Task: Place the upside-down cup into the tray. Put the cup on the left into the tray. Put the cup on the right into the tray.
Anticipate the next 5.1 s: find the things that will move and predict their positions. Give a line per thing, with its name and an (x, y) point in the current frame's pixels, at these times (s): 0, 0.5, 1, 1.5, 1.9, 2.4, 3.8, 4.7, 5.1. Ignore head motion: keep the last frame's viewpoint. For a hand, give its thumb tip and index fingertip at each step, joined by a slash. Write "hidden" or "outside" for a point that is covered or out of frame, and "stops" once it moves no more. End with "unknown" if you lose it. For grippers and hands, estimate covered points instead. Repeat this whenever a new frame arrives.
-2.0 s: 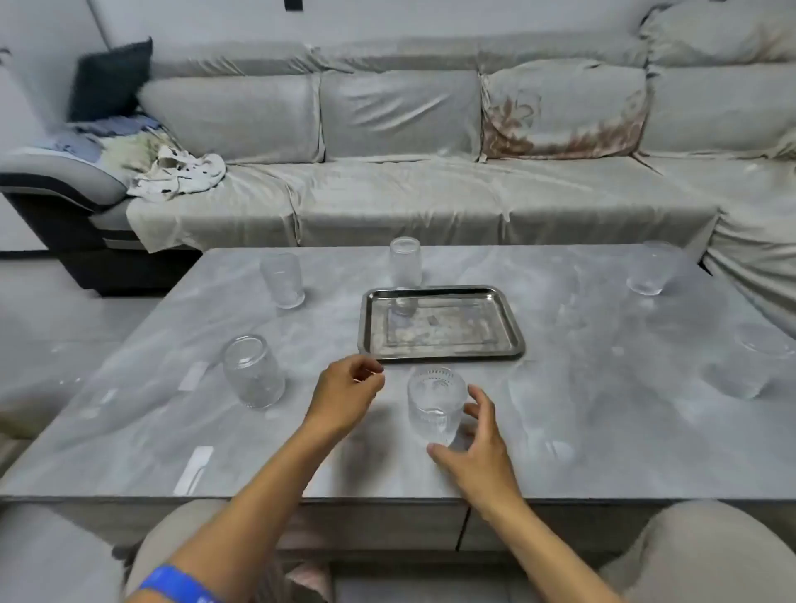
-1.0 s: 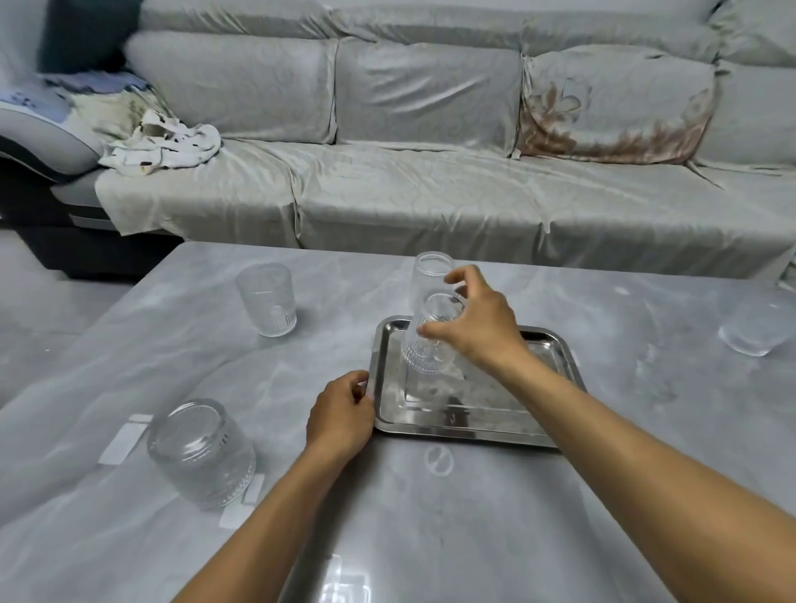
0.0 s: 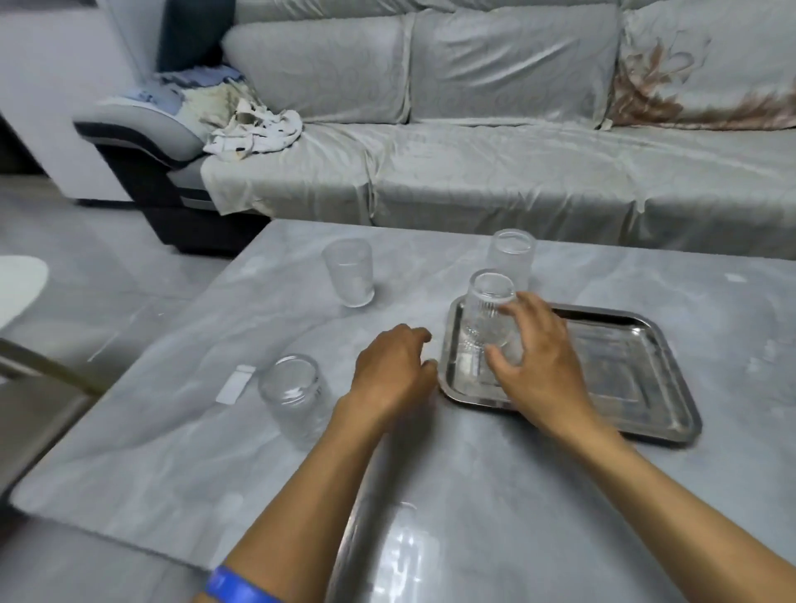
ribbed clear glass cup: (297, 398) (308, 402) (374, 360) (497, 341) (571, 298) (546, 310) stops
ribbed clear glass cup: (351, 272) (351, 272) (351, 272) (351, 272) (351, 272) (351, 272) (623, 315) (604, 320) (605, 319)
left hand: (430, 357)/(426, 336) (338, 400)/(315, 348) (402, 377)/(379, 304) (536, 369)/(518, 277) (449, 367)/(449, 356) (414, 347)/(409, 320) (450, 383)/(443, 378) (454, 380)/(463, 331) (564, 431)/(584, 381)
right hand: (486, 348)/(498, 312) (458, 432)/(453, 402) (463, 421)/(460, 378) (484, 386)/(511, 310) (542, 311)/(587, 284) (540, 352)/(582, 309) (600, 312)/(653, 288) (602, 360)/(624, 333) (735, 413)/(759, 377)

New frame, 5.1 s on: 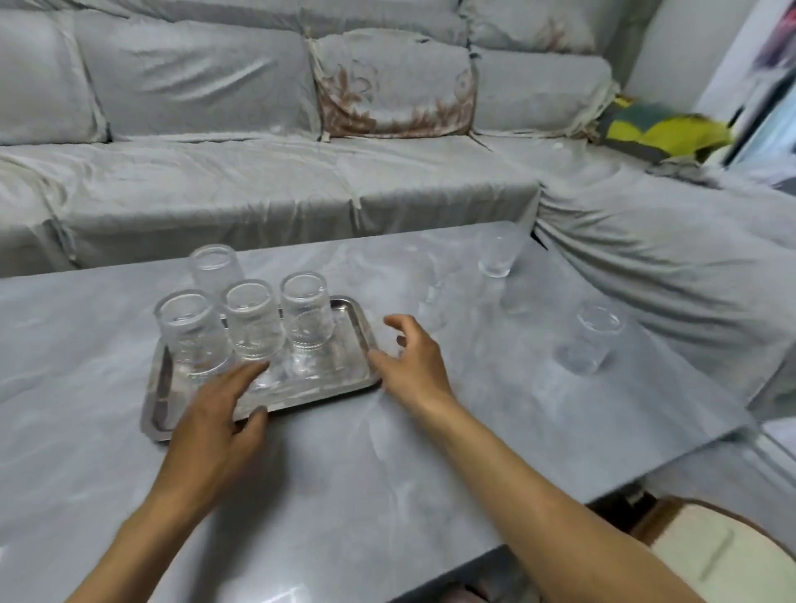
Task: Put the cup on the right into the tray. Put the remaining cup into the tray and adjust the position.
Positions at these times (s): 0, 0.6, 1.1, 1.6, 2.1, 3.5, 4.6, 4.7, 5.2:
ribbed clear glass cup: (591, 337) (612, 337) (395, 316) (191, 374) (185, 377) (191, 376) (199, 373) stops
ribbed clear glass cup: (218, 271) (218, 271) (218, 271) (218, 271) (218, 271) (262, 359) stops
ribbed clear glass cup: (500, 250) (500, 250) (500, 250) (500, 250) (500, 250) (500, 250) (500, 250) (500, 250) (487, 267)
left hand: (269, 422)/(277, 370) (383, 423)/(396, 388) (173, 430)/(168, 402) (145, 436)/(165, 421) (134, 365)/(145, 343) (168, 347)/(175, 338) (431, 354)/(412, 337) (432, 354)/(413, 336) (432, 351)/(413, 328)
right hand: (385, 352)/(397, 319) (570, 347)/(622, 339) (371, 334)/(412, 298) (173, 404)/(209, 334) (228, 353)/(225, 315) (233, 360)/(246, 320) (487, 273)/(493, 245) (499, 263)/(508, 229) (494, 262)/(493, 265)

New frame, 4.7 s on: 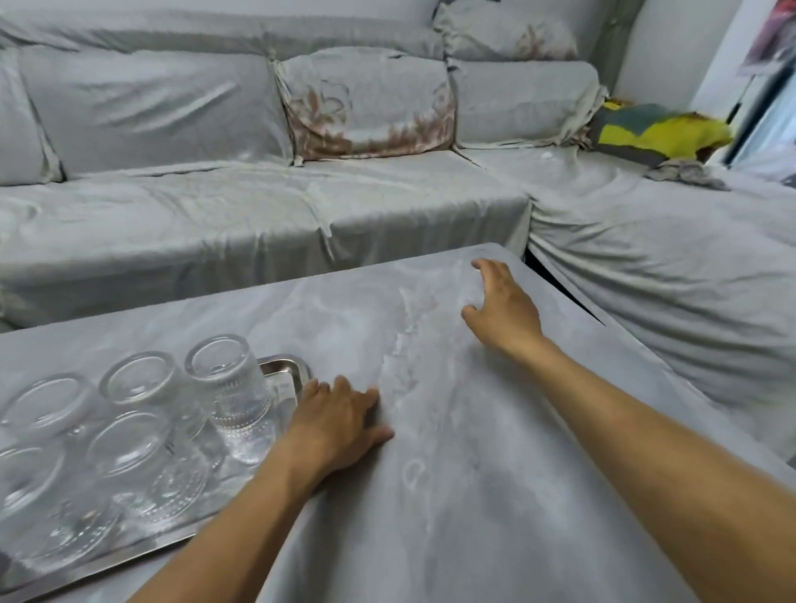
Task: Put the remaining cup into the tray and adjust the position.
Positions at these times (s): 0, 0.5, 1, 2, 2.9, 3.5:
ribbed clear glass cup: (481, 295) (459, 309) (237, 376) (231, 441) (241, 436) (241, 436)
left hand: (390, 431)/(371, 402) (389, 427)/(370, 393) (248, 400)/(178, 335) (31, 558)/(16, 502) (10, 580)/(3, 482) outside/(11, 421)
right hand: (471, 305)/(480, 263) (466, 304)/(465, 307) (296, 394)/(308, 358) (195, 473)/(242, 392) (286, 465)/(281, 388) (277, 437)/(246, 357)

